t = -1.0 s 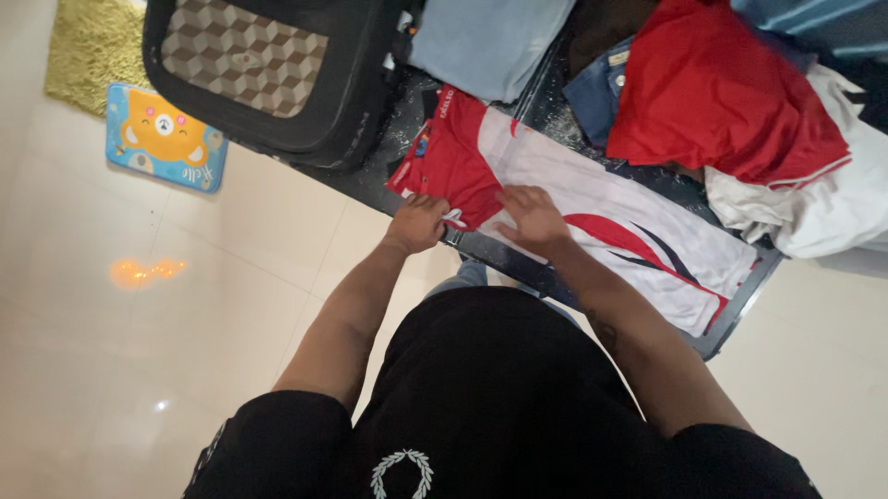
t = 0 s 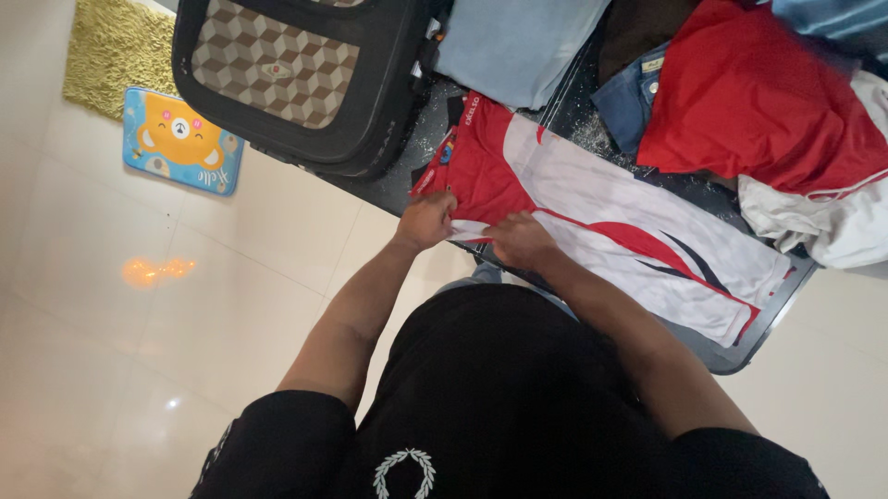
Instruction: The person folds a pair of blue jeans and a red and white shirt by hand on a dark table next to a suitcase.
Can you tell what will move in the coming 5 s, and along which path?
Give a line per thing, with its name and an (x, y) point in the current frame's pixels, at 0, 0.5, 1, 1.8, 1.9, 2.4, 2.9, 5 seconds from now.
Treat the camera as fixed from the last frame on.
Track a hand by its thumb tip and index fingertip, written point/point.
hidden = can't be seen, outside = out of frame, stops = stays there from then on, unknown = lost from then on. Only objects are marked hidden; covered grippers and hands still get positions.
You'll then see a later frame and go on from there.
red and white shirt: (597, 226) (597, 224) (598, 217) (610, 229) (609, 229) (609, 232) (600, 224) (621, 222)
left hand: (448, 217)/(448, 209) (428, 248)/(437, 230) (452, 185)/(448, 177) (475, 151)/(473, 129) (475, 152)/(473, 131) (484, 169)/(493, 146) (490, 194)/(491, 153) outside
right hand: (497, 245)/(488, 233) (498, 251)/(503, 242) (519, 207)/(526, 198) (544, 188)/(551, 177) (543, 188)/(549, 178) (544, 194)/(552, 168) (569, 218)/(591, 184) (657, 254)/(695, 230)

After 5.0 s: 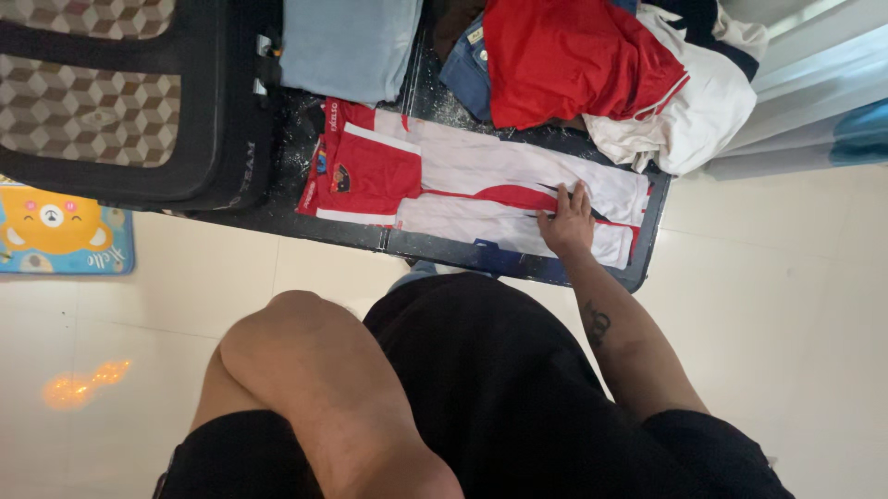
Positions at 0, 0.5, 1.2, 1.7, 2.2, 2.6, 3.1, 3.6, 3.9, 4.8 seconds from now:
left hand: outside (521, 496)/outside (464, 159)/(449, 104) (411, 216)/(392, 162) (406, 222)/(391, 162) (419, 217)/(398, 157) (416, 222)/(405, 154) (410, 225)/(403, 155) (409, 224)/(401, 154) (407, 229)/(378, 175)
right hand: (537, 213)/(563, 184) (537, 215)/(561, 184) (537, 218)/(562, 188) (533, 225)/(564, 187) (557, 236)/(596, 202) (546, 210)/(573, 181) (487, 203)/(514, 166) (583, 215)/(620, 196) (601, 232)/(641, 217) (618, 225)/(639, 228)

